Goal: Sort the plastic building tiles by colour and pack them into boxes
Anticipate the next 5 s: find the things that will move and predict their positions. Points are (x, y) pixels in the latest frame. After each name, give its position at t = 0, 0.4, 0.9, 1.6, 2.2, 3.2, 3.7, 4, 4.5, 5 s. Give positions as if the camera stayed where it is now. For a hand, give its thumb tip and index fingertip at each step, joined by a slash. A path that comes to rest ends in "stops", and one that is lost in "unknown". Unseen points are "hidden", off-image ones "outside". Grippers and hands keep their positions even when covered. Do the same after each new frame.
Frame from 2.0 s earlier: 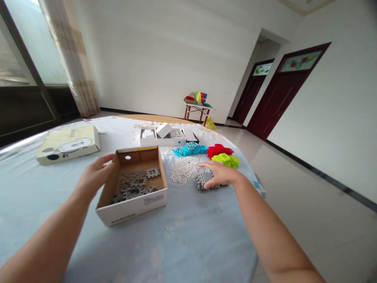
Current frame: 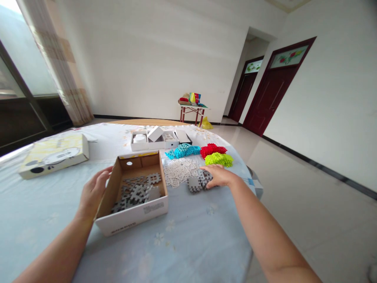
bunch of grey tiles: (206, 176) (202, 169) (147, 176) (147, 176) (147, 176) (147, 176) (147, 176) (147, 176) (147, 176) hidden
bunch of grey tiles: hidden hidden hidden (215, 176) (213, 176) (201, 179) (204, 178) (205, 177) (184, 163) (142, 178)
right hand: (208, 189)/(199, 169) (199, 179)/(195, 162) (149, 179)/(150, 154) (218, 186)/(209, 166) (215, 185)/(207, 170) (204, 192)/(196, 171) (206, 188)/(197, 171) (205, 186)/(197, 170) (181, 174)/(175, 153) (158, 169)/(156, 156)

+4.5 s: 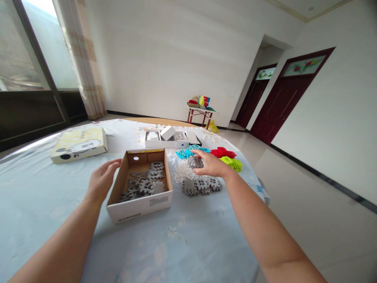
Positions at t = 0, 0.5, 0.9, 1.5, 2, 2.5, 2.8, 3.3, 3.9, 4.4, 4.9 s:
bunch of grey tiles: (196, 163) (156, 173) (156, 173) (156, 173) (156, 173) (156, 173) hidden hidden hidden hidden hidden
bunch of grey tiles: hidden hidden (214, 182) (216, 180) (216, 181) (182, 167) (149, 163) (137, 172) stops
bunch of grey tiles: hidden hidden hidden hidden hidden hidden hidden (206, 188) (214, 185) (202, 182) (201, 182)
right hand: (195, 173)/(190, 152) (174, 165)/(172, 153) (210, 184)/(208, 167) (214, 188)/(212, 171) (215, 188)/(213, 173) (182, 176)/(181, 157) (145, 176)/(149, 152) (189, 167)/(189, 159) (217, 193)/(210, 179) (201, 189)/(196, 174) (202, 191)/(196, 176)

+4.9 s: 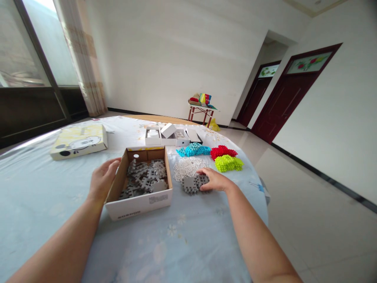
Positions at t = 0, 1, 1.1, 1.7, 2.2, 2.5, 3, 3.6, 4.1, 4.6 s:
bunch of grey tiles: (201, 181) (139, 170) (135, 171) (137, 171) hidden hidden hidden hidden hidden hidden
bunch of grey tiles: hidden hidden hidden (188, 185) (192, 183) (192, 185) (177, 169) (126, 188) stops
right hand: (202, 190)/(196, 174) (134, 183)/(135, 162) (129, 185)/(130, 162) (189, 179)/(189, 166) (191, 194)/(185, 175) (191, 196)/(186, 177) (172, 180)/(171, 158) (144, 182)/(143, 164) (200, 189)/(196, 172) (205, 192)/(201, 175)

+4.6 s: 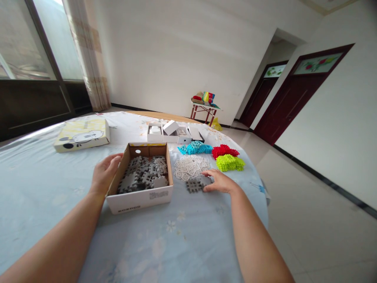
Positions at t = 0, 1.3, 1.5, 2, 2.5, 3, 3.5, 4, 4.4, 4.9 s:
bunch of grey tiles: (206, 181) (174, 160) (152, 158) (151, 165) hidden hidden hidden hidden hidden hidden
bunch of grey tiles: (193, 186) (193, 186) (193, 186) (193, 186) (193, 184) (193, 183) (194, 183) (162, 161) (152, 166) hidden
right hand: (205, 191)/(202, 174) (169, 171)/(170, 152) (147, 167)/(148, 150) (169, 156)/(169, 151) (188, 187)/(192, 174) (193, 193)/(189, 175) (196, 191)/(191, 174) (162, 170)/(158, 148) (159, 162)/(156, 151) (166, 170)/(166, 163)

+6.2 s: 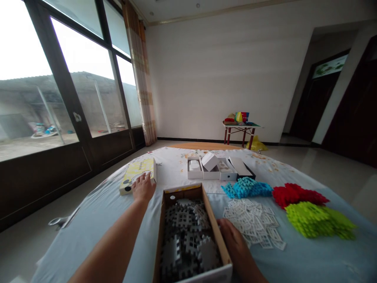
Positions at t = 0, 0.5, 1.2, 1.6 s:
open white cardboard box: (190, 240) (190, 230) (191, 247) (192, 256)
yellow printed box lid: (138, 175) (137, 176) (139, 196) (138, 197)
left hand: (153, 183)/(150, 173) (152, 184)/(148, 180) (153, 210)/(148, 198) (154, 216)/(152, 200)
right hand: (221, 223)/(213, 226) (219, 221)/(214, 231) (221, 225)/(212, 226) (221, 235)/(207, 220)

